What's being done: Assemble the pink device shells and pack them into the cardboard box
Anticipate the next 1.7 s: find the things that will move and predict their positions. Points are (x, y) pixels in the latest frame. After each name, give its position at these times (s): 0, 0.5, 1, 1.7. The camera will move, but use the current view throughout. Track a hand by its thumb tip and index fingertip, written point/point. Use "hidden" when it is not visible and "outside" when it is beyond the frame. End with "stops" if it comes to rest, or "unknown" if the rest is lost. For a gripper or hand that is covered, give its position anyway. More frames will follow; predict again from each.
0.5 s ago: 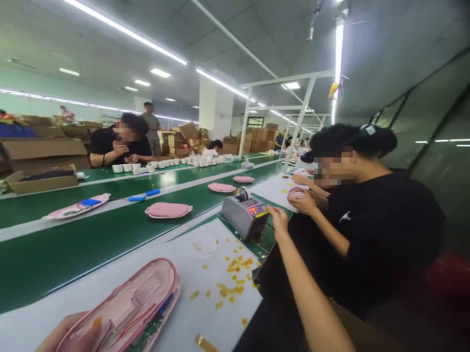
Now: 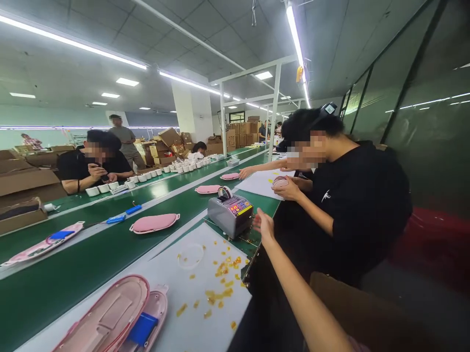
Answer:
pink oval shell cover with wires: hidden (76, 351) outside outside
right hand: (254, 206)/(254, 214) (241, 221)/(245, 225) outside outside

